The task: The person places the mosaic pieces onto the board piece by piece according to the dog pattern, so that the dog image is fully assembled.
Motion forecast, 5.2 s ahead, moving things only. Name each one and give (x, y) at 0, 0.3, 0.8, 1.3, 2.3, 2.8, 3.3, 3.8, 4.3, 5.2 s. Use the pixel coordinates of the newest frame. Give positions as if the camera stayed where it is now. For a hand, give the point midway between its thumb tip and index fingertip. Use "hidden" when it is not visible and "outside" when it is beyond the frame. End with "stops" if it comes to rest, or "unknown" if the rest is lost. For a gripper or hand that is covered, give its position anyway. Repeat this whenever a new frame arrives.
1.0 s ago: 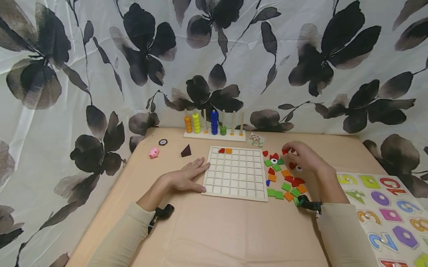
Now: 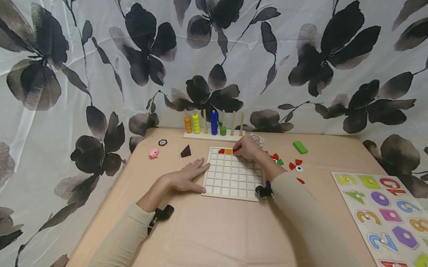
red quarter-circle tile: (292, 166) (292, 166) (292, 166) (292, 166) (291, 165) (245, 152) (215, 155) stops
right hand: (232, 153) (233, 151) (257, 140) (282, 158) (288, 167) (244, 152) (214, 155) (212, 157) (226, 148) (272, 162)

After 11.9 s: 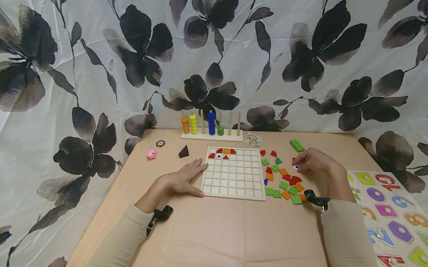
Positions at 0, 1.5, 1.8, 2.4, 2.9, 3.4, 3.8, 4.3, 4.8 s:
white eye tile: (296, 166) (232, 156) stops
red quarter-circle tile: (295, 160) (295, 160) (295, 160) (295, 160) (295, 160) (295, 160) (295, 159) (292, 158) (253, 147)
right hand: (295, 168) (231, 154) (230, 156) (232, 157) (259, 144) (292, 156) (293, 160) (288, 159) (251, 148)

